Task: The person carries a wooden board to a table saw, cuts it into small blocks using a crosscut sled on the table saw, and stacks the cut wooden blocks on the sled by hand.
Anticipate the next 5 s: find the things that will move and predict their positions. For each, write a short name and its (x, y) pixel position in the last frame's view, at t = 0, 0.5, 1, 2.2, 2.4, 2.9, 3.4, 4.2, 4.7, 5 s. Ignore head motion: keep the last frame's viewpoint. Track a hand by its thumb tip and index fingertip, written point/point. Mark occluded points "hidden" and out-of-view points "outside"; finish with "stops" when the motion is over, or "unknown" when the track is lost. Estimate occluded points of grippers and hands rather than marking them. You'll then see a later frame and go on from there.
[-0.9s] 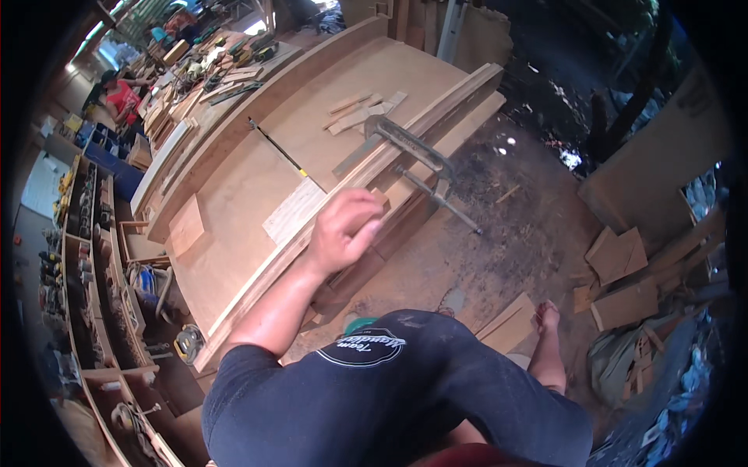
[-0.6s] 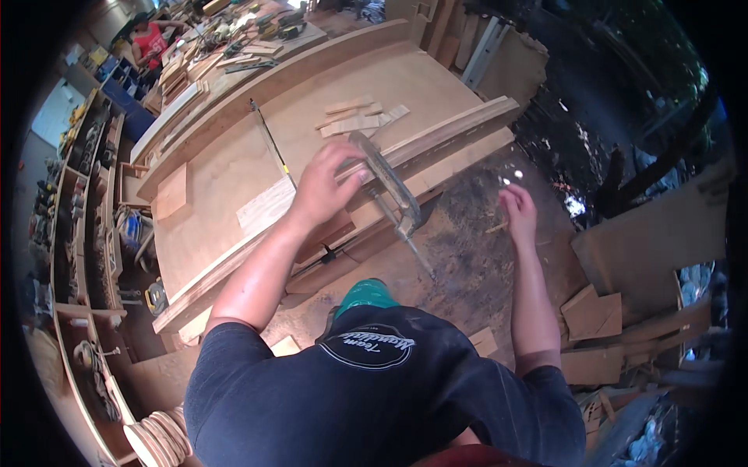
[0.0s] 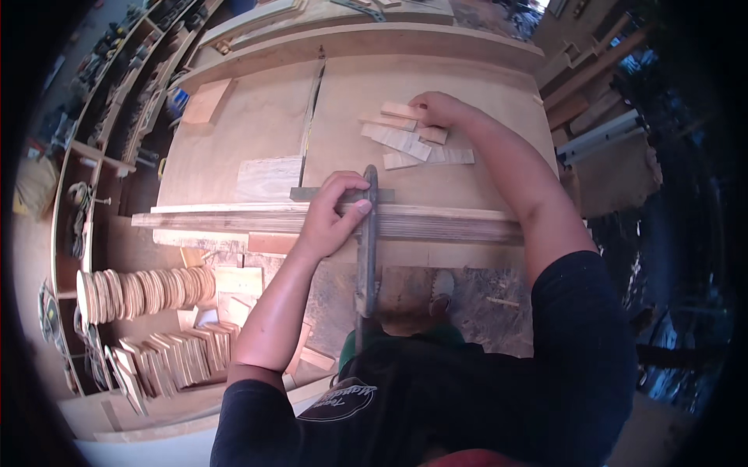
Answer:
small wooden block: (403, 111) (418, 100) (406, 112) (435, 82) (432, 81) (435, 76) (434, 77) (477, 121) (473, 121) (486, 127)
small wooden block: (431, 134) (431, 134) hidden (437, 89) (433, 89) (439, 83) stops
left hand: (367, 204)/(365, 186) (357, 192)/(352, 177) (360, 192)/(348, 179) (361, 187)/(346, 175) (357, 188)/(343, 177) (361, 186)/(344, 173) (359, 186)/(344, 175) (354, 191)/(343, 177) stops
right hand: (425, 124)/(414, 109) (434, 115)/(428, 101) (426, 121)/(419, 106) (452, 93)/(456, 83) (449, 94)/(453, 82) (449, 88)/(454, 78) (443, 100)/(448, 85) (492, 136)/(487, 120) (472, 137)/(472, 122) (402, 161)/(404, 142)

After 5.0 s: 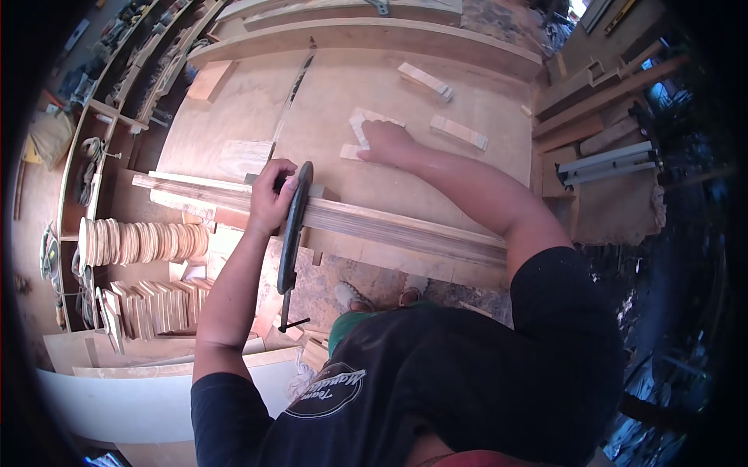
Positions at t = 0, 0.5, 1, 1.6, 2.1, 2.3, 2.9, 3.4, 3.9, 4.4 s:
small wooden block: (424, 81) (424, 81) (424, 81) (424, 81) (424, 81) (424, 81) (424, 81) (417, 82) (444, 131) (456, 138)
small wooden block: (376, 117) (376, 117) (376, 117) (376, 117) (376, 117) (376, 117) (372, 117) (417, 73) (443, 121) (453, 132)
small pale wooden block: (361, 133) (369, 148) (397, 150) (450, 120) (453, 124) (454, 126) (451, 133) (447, 140) stops
small pale wooden block: (355, 153) (369, 154) (397, 157) hidden hidden hidden hidden hidden hidden hidden
right hand: (364, 155)/(371, 137) (390, 161)/(385, 150) (419, 162)/(418, 147) (463, 138)/(469, 124) (465, 140)/(473, 125) (466, 144)/(473, 128) (384, 130)/(385, 121) (432, 91)/(431, 78) (462, 146)/(465, 130) (458, 132)/(463, 138)

